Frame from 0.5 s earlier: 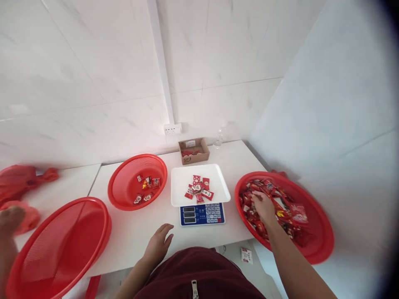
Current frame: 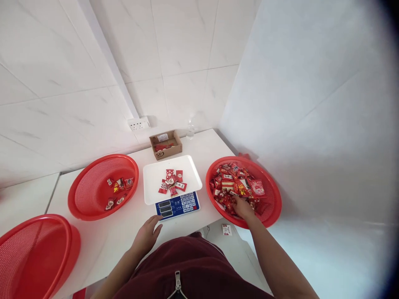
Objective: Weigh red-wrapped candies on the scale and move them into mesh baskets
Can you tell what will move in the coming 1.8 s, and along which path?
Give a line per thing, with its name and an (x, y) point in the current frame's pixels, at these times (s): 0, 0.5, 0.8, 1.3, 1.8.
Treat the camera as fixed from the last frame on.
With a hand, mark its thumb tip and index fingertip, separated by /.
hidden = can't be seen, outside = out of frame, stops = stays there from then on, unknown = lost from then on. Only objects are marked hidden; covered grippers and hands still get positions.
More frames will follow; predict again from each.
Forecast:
small red and orange candy: hidden hidden (237, 191) (200, 184) (179, 184)
left hand: (160, 224)/(164, 218) (176, 223)/(180, 217) (183, 226)/(185, 219) (174, 244)/(175, 233) (169, 252)/(170, 241)
right hand: (234, 204)/(232, 199) (238, 201)/(232, 197) (236, 194)/(231, 189) (200, 187)/(196, 183) (185, 184)/(180, 176)

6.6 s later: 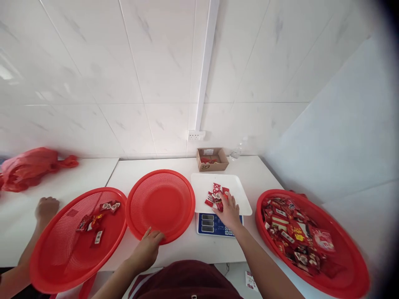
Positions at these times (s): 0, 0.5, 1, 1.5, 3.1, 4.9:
red candy with white label: (227, 204) (227, 204) (227, 204) (227, 204) (173, 196) (167, 204)
left hand: (152, 247)/(165, 242) (168, 250)/(176, 239) (175, 253)/(180, 230) (169, 251)/(180, 230) unknown
right hand: (215, 206)/(219, 193) (218, 198)/(215, 190) (227, 192)/(225, 185) (194, 190)/(195, 181) (181, 193)/(182, 187) (302, 249)/(295, 243)

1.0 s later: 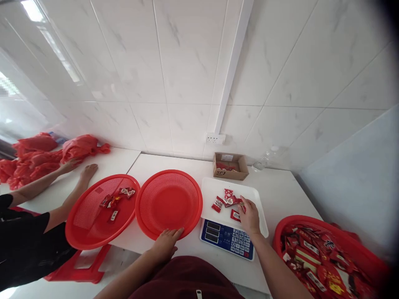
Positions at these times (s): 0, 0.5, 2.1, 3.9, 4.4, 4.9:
red candy with white label: (236, 216) (236, 216) (181, 195) (175, 201) stops
right hand: (241, 205)/(239, 196) (202, 194)/(206, 185) (189, 194)/(191, 188) outside/(323, 291) (293, 280)/(290, 263) (304, 269)/(291, 249)

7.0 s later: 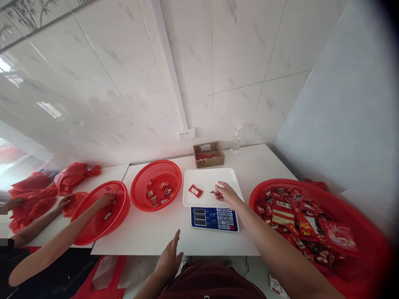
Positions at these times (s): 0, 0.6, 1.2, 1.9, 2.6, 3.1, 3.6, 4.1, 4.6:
red candy with white panel: (195, 191) (195, 191) (192, 190) (185, 193) stops
red candy with round white emblem: (218, 195) (209, 186) (213, 188) stops
small orange-red candy: hidden hidden hidden hidden hidden (300, 225) (233, 196) (210, 197) (210, 197)
left hand: (178, 255)/(178, 231) (171, 238)/(176, 218) (167, 234)/(174, 217) (175, 238)/(181, 225) (175, 243)/(182, 230) (171, 245)/(178, 232) (170, 246)/(177, 230) (165, 247)/(172, 233) (177, 243)/(183, 230)
right hand: (215, 185)/(216, 182) (212, 183)/(214, 180) (196, 197)/(197, 188) unknown

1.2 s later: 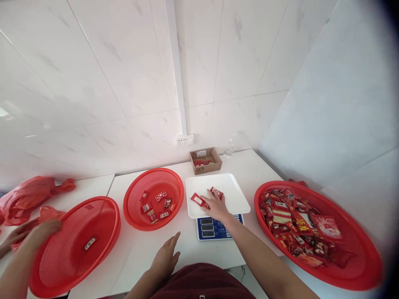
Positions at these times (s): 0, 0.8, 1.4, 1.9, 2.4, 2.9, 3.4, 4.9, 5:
small orange-red candy: hidden hidden hidden (300, 223) (240, 202) (216, 205) stops
left hand: (176, 255)/(180, 233) (185, 258)/(189, 241) (186, 265)/(190, 247) (182, 269)/(186, 250) (182, 270)/(185, 249) (176, 273)/(180, 253) (188, 264)/(191, 247) (173, 278)/(178, 259) (173, 276)/(178, 257)

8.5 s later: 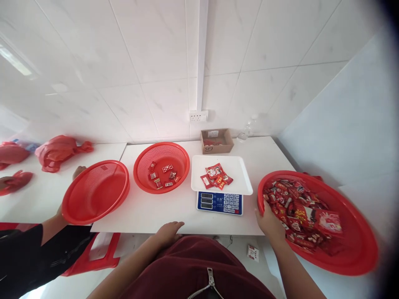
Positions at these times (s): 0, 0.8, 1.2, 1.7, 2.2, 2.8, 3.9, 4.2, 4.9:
red mesh basket: (95, 192) (95, 192) (94, 195) (124, 159) (144, 160) (159, 174) (162, 183) stops
red mesh basket: (161, 167) (161, 167) (159, 185) (131, 219) (84, 219) stops
red polka-dot candy: (167, 168) (167, 168) (167, 183) (142, 215) (124, 215) (97, 215) stops
red candy with white panel: (206, 181) (206, 181) (206, 181) (206, 181) (206, 181) (206, 181) (206, 181) (204, 180) (195, 177)
red candy with round white emblem: hidden hidden hidden hidden hidden hidden hidden (170, 178) (148, 177)
small orange-red candy: (219, 181) (219, 181) (219, 181) (219, 181) (219, 181) (219, 181) (214, 173) (198, 182) (163, 200)
left hand: (181, 237)/(185, 224) (148, 183)/(134, 175) (134, 184)/(129, 181) (134, 180)/(134, 175) (137, 176)/(142, 172) (163, 197)/(165, 199) (164, 207)/(164, 209) stops
right hand: (258, 208)/(265, 201) (258, 207)/(264, 200) (259, 207)/(265, 199) (259, 208)/(264, 197) (258, 208)/(264, 197) (230, 190)/(233, 181) (208, 173)/(210, 168) (203, 180)/(204, 174) (196, 177)/(196, 170)

